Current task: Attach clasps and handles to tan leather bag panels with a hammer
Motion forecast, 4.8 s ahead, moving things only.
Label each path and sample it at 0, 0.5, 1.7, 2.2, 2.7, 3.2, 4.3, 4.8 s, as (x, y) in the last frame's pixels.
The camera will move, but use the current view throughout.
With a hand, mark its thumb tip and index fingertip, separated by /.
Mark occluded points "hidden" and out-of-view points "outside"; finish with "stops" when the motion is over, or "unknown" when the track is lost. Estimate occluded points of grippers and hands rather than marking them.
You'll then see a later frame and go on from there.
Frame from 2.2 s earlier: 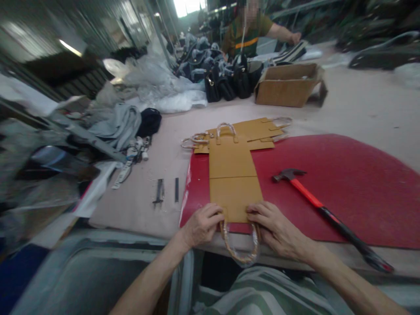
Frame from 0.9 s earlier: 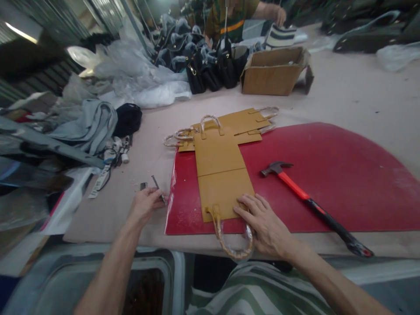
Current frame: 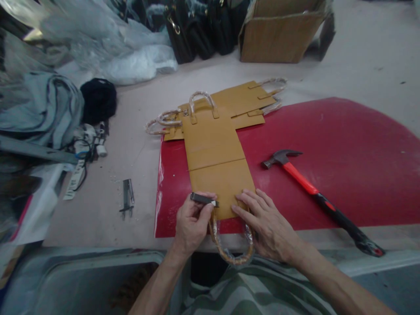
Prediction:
claw hammer with red and black handle: (311, 190) (311, 190) (311, 190) (311, 190) (311, 190) (311, 190) (337, 254) (329, 228)
flat dark metal punch: (204, 199) (209, 202) (216, 206) (218, 205) (221, 207) (227, 211) (229, 208) (229, 207)
left hand: (210, 204)/(210, 196) (213, 205)/(215, 199) (218, 207)/(223, 203) (221, 206)/(225, 202) (222, 206)/(226, 202) (226, 208)/(232, 204) stops
right hand: (250, 225)/(233, 210) (250, 226)/(232, 209) (249, 227)/(232, 210) (249, 227)/(232, 208) (247, 228)/(232, 208) (254, 231)/(235, 210) (352, 260)/(356, 265) (312, 235)/(320, 243)

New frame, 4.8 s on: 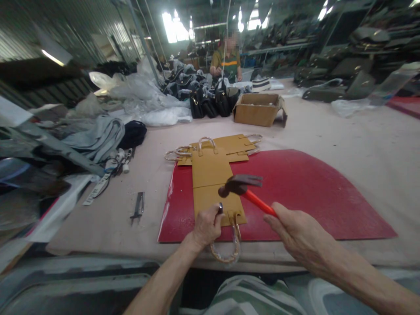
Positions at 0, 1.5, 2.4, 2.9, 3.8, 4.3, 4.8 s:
claw hammer with red and black handle: (269, 210) (238, 205) (239, 205) (249, 193) (264, 202) (242, 202) (242, 202)
flat dark metal punch: (220, 209) (204, 212) (209, 212) (213, 213) (213, 211) (212, 208) (155, 198)
thin round metal punch: (143, 202) (143, 202) (143, 202) (143, 202) (143, 202) (143, 202) (158, 202)
left hand: (219, 215)/(222, 213) (210, 212)/(213, 210) (213, 214)/(217, 212) (215, 215)/(217, 214) (215, 215)/(218, 215) (213, 209)/(214, 208) (143, 196)/(144, 200)
right hand: (262, 215)/(269, 224) (233, 207)/(238, 209) (233, 207)/(238, 209) (247, 196)/(253, 207) (255, 206)/(264, 218) (239, 208)/(237, 208) unknown

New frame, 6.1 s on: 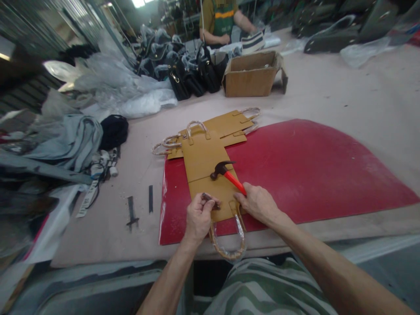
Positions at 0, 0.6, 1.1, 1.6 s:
claw hammer with red and black handle: (241, 189) (242, 190) (262, 179) (266, 207)
thin round metal punch: (210, 199) (214, 201) (217, 203) (219, 204)
left hand: (212, 199)/(212, 200) (215, 202)/(219, 203) (219, 206)/(223, 207) (220, 208)/(225, 207)
right hand: (238, 193)/(244, 193) (238, 193)/(243, 194) (256, 190)/(263, 201) (268, 220)/(274, 229)

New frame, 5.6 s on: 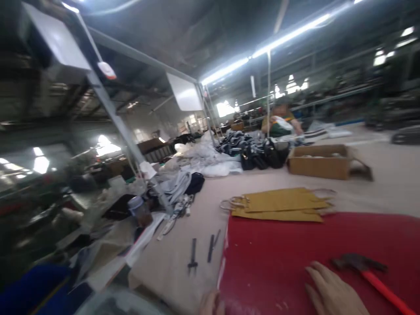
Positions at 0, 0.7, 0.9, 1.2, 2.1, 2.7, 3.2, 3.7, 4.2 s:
tan leather bag panel with silver clasp: (279, 200) (285, 199) (285, 200) (280, 204) (271, 246) stops
two-pronged metal punch: (193, 255) (193, 255) (193, 255) (193, 255) (193, 255) (193, 255) (193, 253) (206, 254) (239, 275)

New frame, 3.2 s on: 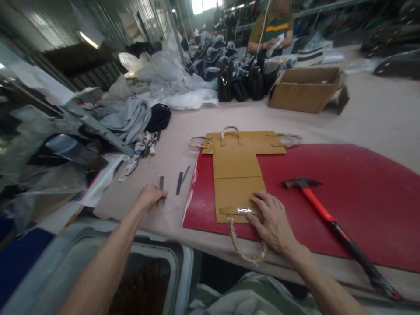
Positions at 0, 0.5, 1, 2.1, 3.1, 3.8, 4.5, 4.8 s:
two-pronged metal punch: (161, 188) (172, 191) (205, 204) (206, 200) (207, 203) (214, 207) stops
left hand: (167, 192)/(160, 196) (179, 195)/(179, 194) (214, 208)/(216, 204) (216, 205)/(217, 203) (216, 207)/(219, 205) (221, 209)/(224, 206) stops

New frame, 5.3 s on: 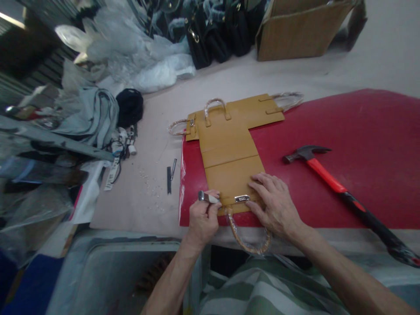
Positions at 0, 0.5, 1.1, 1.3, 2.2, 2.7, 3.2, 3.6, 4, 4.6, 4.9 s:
claw hammer with red and black handle: (339, 188) (339, 188) (339, 188) (339, 188) (342, 198) (346, 203) (311, 215) (294, 220) (330, 181) (343, 190) (343, 190)
two-pronged metal punch: (209, 199) (210, 201) (212, 202) (212, 202) (214, 197) (216, 195) (215, 198) (218, 198) (216, 200) (204, 201) (192, 194)
left hand: (218, 202)/(221, 199) (217, 203)/(221, 201) (217, 203)/(221, 201) (218, 204)/(222, 201) (218, 205)/(221, 201) (219, 204)/(223, 202) (218, 204)/(223, 203) (219, 204)/(224, 202) (218, 205)/(223, 201) (214, 202)/(215, 198) (208, 198)/(208, 193)
right hand: (248, 200)/(249, 185) (248, 200)/(249, 186) (248, 199)/(249, 186) (251, 200)/(252, 187) (329, 196)/(334, 194) (310, 213)/(320, 224) unknown

